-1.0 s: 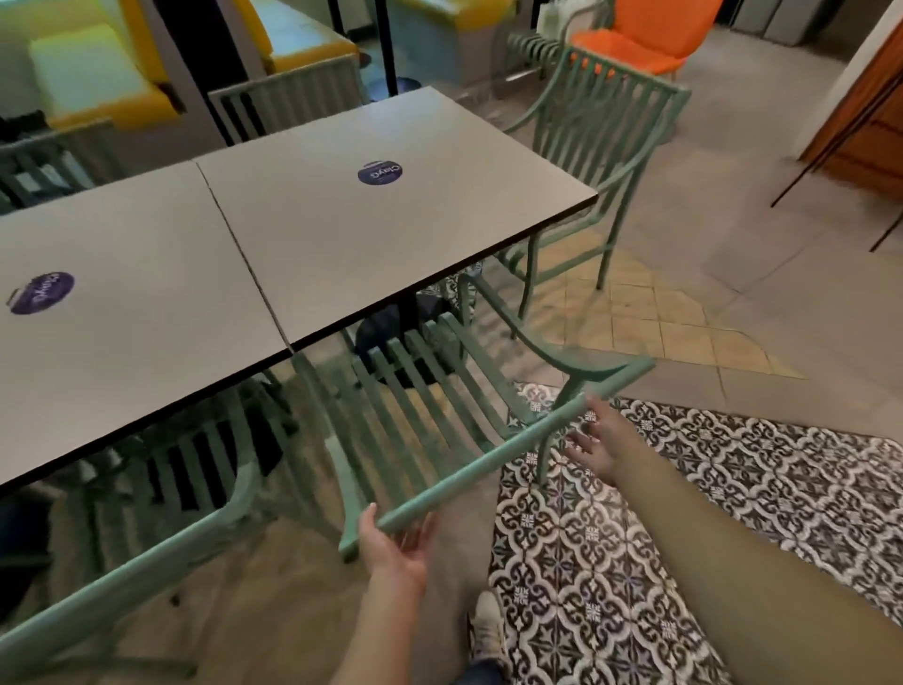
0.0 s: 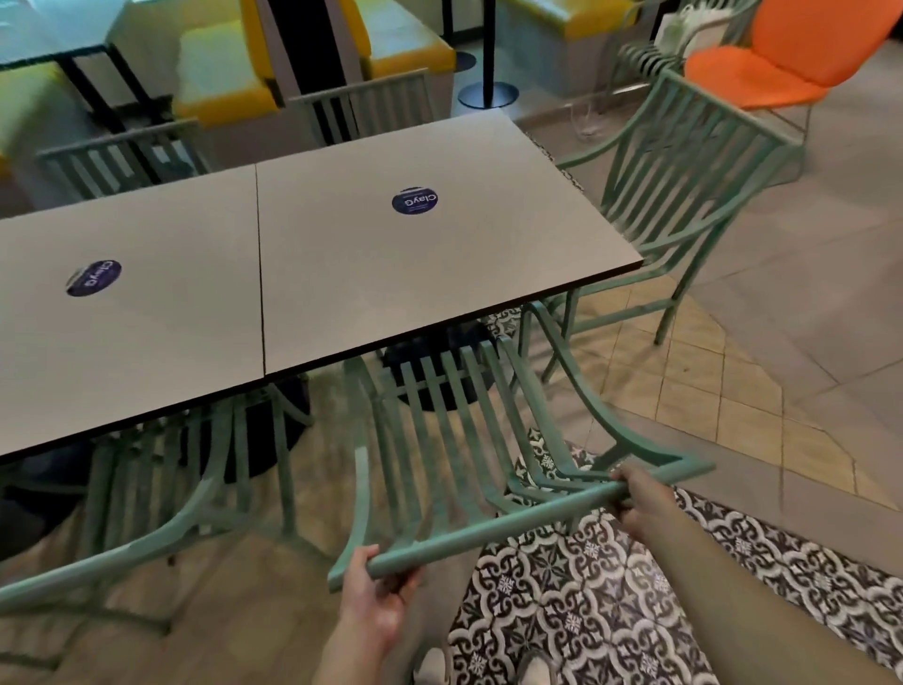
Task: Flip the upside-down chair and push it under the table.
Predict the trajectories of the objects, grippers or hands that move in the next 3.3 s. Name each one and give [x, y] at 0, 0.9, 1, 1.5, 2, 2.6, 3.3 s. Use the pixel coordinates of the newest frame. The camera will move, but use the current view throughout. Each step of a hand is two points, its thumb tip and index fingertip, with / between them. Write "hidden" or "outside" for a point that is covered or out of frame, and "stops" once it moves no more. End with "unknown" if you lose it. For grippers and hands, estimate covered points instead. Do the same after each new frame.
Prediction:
green slatted armchair: [473, 449] [478, 386] [475, 381] stops
left hand: [384, 546]/[401, 549] [398, 452]/[410, 460] [397, 447]/[406, 457] [410, 450]/[412, 459] [394, 450]/[398, 460] [395, 451]/[398, 461] [392, 459]/[374, 446]
right hand: [605, 477]/[615, 481] [594, 388]/[601, 392] [590, 383]/[598, 387] [596, 376]/[608, 382] [590, 381]/[602, 386] [591, 384]/[604, 389] [612, 376]/[648, 355]

